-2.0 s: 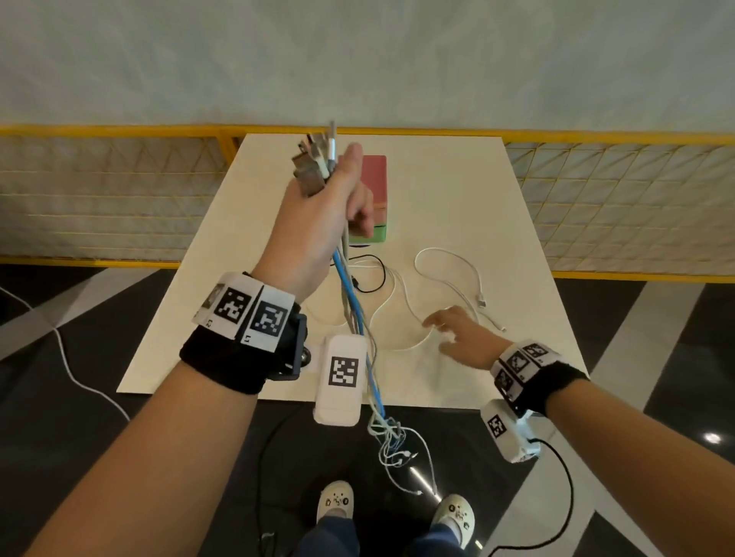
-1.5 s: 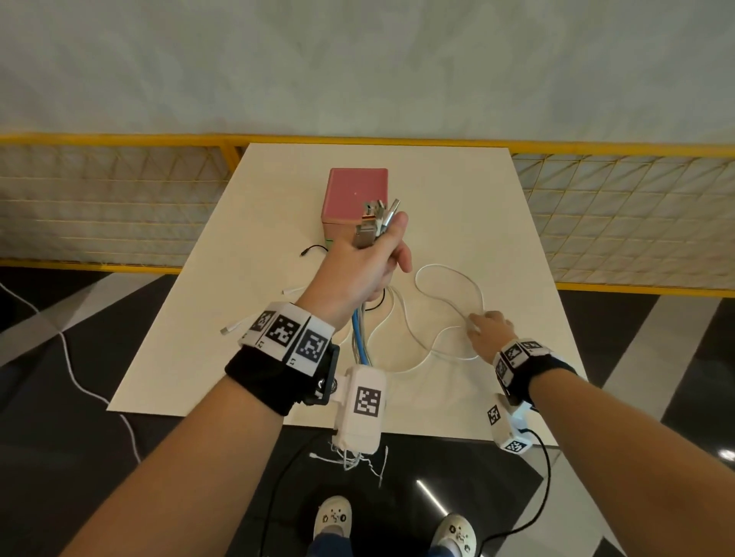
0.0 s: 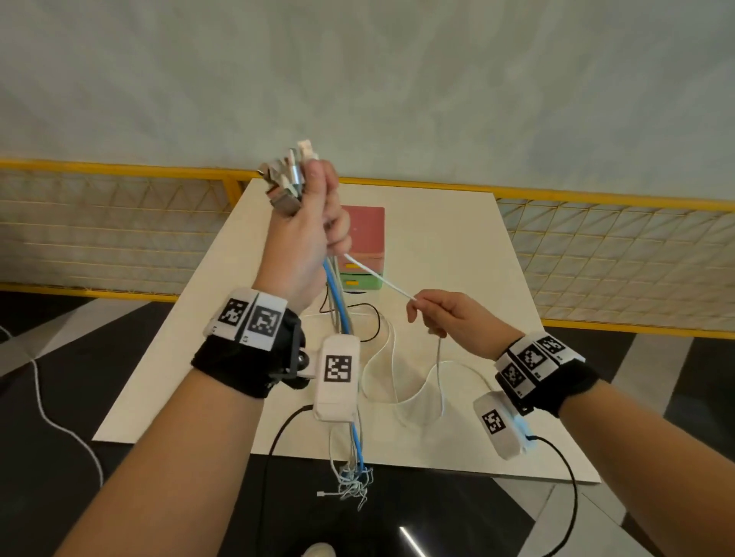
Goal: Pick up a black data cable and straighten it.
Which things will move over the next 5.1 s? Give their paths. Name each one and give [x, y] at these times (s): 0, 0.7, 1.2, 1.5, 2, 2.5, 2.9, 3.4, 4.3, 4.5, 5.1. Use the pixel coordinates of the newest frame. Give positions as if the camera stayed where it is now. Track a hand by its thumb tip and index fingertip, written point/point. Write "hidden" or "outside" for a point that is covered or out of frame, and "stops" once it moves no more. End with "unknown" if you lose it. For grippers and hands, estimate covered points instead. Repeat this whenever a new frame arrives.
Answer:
bundle of white and blue data cables: [339, 301] [303, 321] [315, 337] [321, 437] [305, 322] [337, 396] [404, 439] [385, 357] [356, 391] [356, 392] [340, 388]
white data cable: [438, 345] [449, 253] [456, 269] [460, 294] [437, 245] [430, 435] hidden hidden hidden hidden hidden
white data cable: [370, 362] [370, 362] [370, 362] [370, 362] [370, 362] [370, 362] [370, 362] [370, 362] [370, 362] [375, 384] [385, 381]
left hand: [313, 163]/[339, 186] [333, 192]/[339, 210] [342, 200]/[349, 184] [385, 231]/[390, 219] [337, 173]/[336, 157] [396, 249]/[386, 324] [478, 308]/[493, 380] [361, 173]/[349, 268] [394, 281]/[374, 324] [398, 293]/[381, 333] [355, 296]/[369, 306]
right hand: [417, 300]/[411, 322] [440, 243]/[431, 259] [436, 229]/[426, 243] [407, 222]/[397, 223] [461, 261]/[449, 269] [436, 436]/[426, 421] [397, 384]/[379, 375] [410, 403]/[412, 406] [433, 383]/[427, 371] [426, 380]/[424, 385] [403, 363]/[389, 335]

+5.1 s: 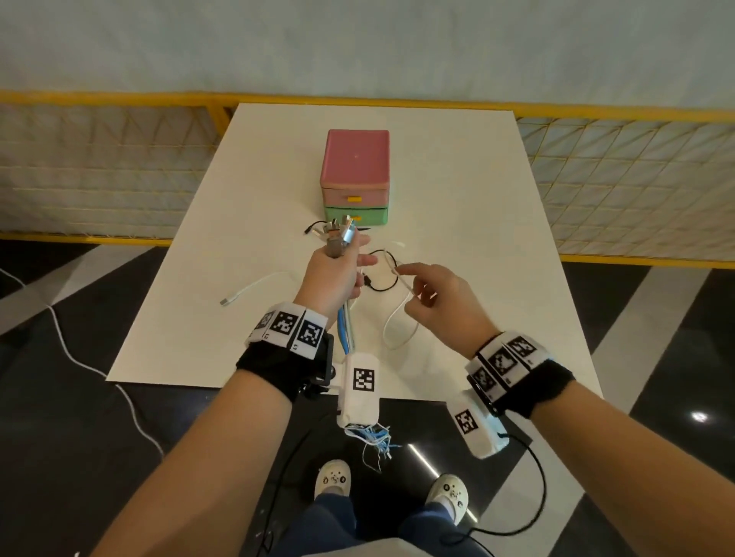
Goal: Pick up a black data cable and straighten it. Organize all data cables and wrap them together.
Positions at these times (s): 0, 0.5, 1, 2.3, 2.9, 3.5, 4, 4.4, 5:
bundle of white and blue data cables: [345, 327] [354, 320] [290, 252] [309, 387] [293, 297] [302, 349] [322, 379] [389, 382] [384, 282]
white data cable: [390, 319] [401, 323] [461, 277] [420, 158] [423, 141] [443, 369] [398, 440] outside hidden
left hand: [357, 230]/[373, 241] [373, 208]/[388, 230] [272, 83]/[297, 91] [287, 137]/[293, 89] [286, 126]/[303, 137] [405, 225]/[392, 275] [409, 227]/[386, 306] [465, 236]/[461, 307] [387, 155]/[375, 229]
right hand: [410, 301]/[395, 272] [407, 326]/[397, 329] [464, 276]/[469, 299] [440, 163]/[439, 187] [464, 166]/[455, 187] [408, 277]/[397, 252] [404, 370]/[407, 374] [386, 337]/[373, 313] [368, 297]/[375, 308]

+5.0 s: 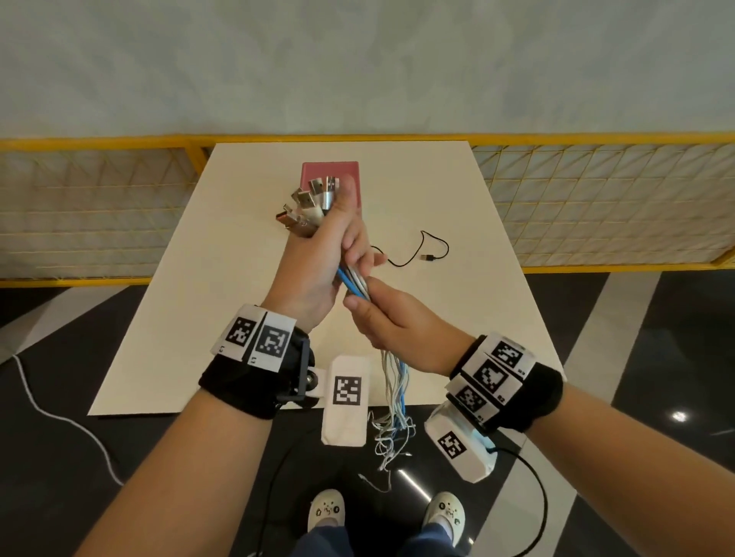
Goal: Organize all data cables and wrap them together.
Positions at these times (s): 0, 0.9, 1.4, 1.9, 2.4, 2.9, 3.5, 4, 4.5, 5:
bundle of white and blue data cables: [358, 285] [301, 300] [293, 312] [301, 323] [316, 334] [310, 300] [294, 265] [318, 302] [366, 329] [375, 308]
black data cable: [416, 250] [416, 250] [416, 250] [320, 244] [295, 220] [268, 226] [233, 311] [225, 362] [285, 345] [332, 331]
left hand: [353, 177]/[347, 239] [303, 196]/[301, 224] [291, 224]/[292, 244] [294, 233]/[312, 253] [346, 247]/[347, 252] [307, 178]/[329, 188] [253, 61]/[287, 89] [351, 166]/[339, 195] [389, 223]/[378, 172] [372, 158]/[403, 161]
right hand: [346, 301]/[353, 311] [371, 304]/[355, 288] [372, 267]/[363, 257] [352, 270]/[336, 258] [347, 268]/[352, 253] [339, 263]/[324, 275] [358, 295]/[341, 293] [320, 278]/[302, 211] [348, 266]/[345, 271] [335, 230]/[360, 255]

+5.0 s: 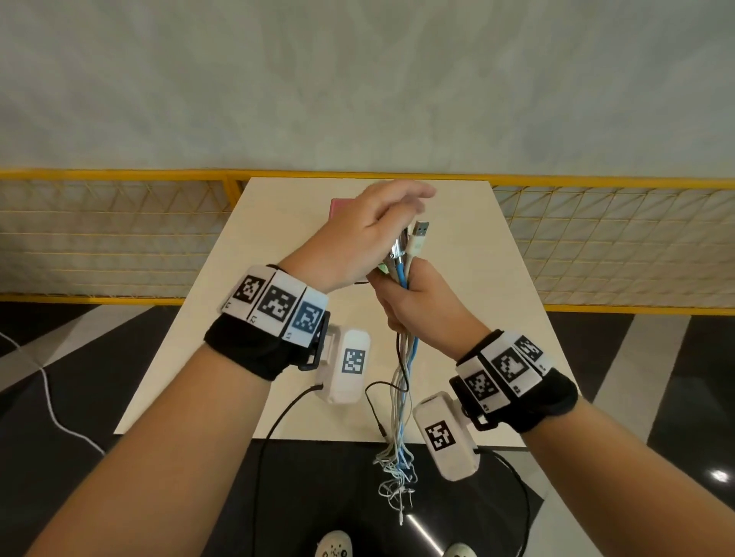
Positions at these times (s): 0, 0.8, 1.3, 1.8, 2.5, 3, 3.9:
bundle of white and blue data cables: [405, 345] [425, 338] [441, 334] [428, 334] [433, 331] [411, 274] [415, 266]
black data cable: [396, 373] [400, 364] [415, 355] [390, 359] [394, 351] hidden hidden
left hand: [408, 204]/[437, 207] [480, 199]/[461, 238] [478, 195]/[465, 219] [425, 158]/[405, 189] [394, 181]/[399, 179] [410, 220]/[391, 263] [396, 214]/[371, 261]
right hand: [369, 268]/[393, 292] [412, 261]/[414, 260] [414, 254]/[424, 253] [406, 250]/[410, 267] [409, 283]/[415, 303] [418, 284]/[413, 289] [400, 275]/[407, 287]

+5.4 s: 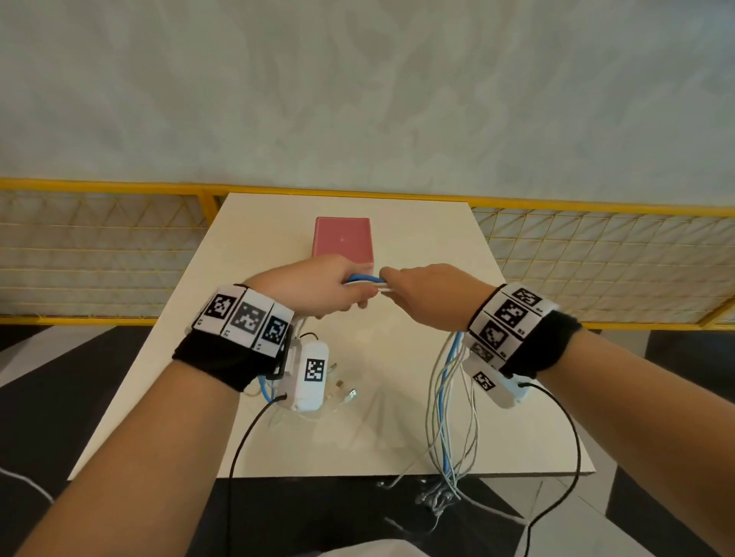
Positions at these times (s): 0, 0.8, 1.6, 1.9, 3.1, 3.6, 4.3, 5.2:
bundle of white and blue data cables: [370, 280] [370, 205] [368, 197] [402, 288] [404, 289] [400, 293] [391, 289] [408, 271]
black data cable: hidden [348, 294] [331, 304] hidden hidden hidden hidden hidden
left hand: [377, 282]/[366, 301] [354, 176]/[357, 197] [355, 205]/[359, 225] [391, 278]/[392, 288] [409, 288]/[404, 294] [385, 294]/[371, 305] [408, 292]/[394, 295] [441, 274]/[425, 268]
right hand: [387, 292]/[387, 283] [372, 276]/[372, 276] [446, 231]/[440, 188] [397, 307]/[372, 248] [406, 301]/[390, 274] [420, 315]/[416, 264] [400, 291]/[389, 281] [396, 300]/[389, 306]

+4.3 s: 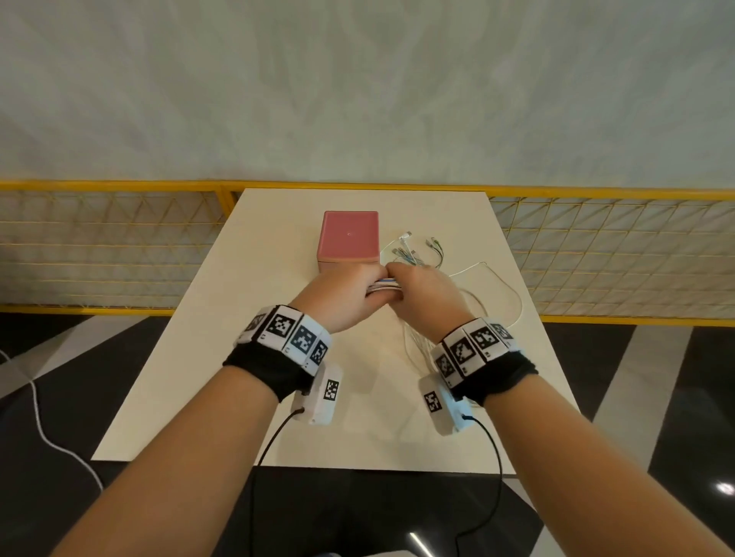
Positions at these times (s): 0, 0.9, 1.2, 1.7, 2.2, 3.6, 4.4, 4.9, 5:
bundle of white and blue data cables: [386, 285] [398, 267] [401, 295] [400, 304] [390, 301] [409, 267] [397, 273] [375, 295] [383, 301]
left hand: [401, 289]/[388, 291] [427, 271]/[414, 265] [396, 242]/[421, 271] [391, 247]/[428, 268] [366, 262]/[371, 274] [441, 269]/[439, 256] [393, 234]/[412, 248] [367, 208]/[375, 237] [391, 240]/[388, 254]
right hand: [395, 287]/[385, 277] [388, 297]/[380, 303] [384, 310]/[373, 322] [387, 310]/[393, 323] [382, 315]/[396, 329] [405, 289]/[400, 295] [387, 326]/[394, 258] [412, 318]/[410, 327] [423, 305]/[416, 290]

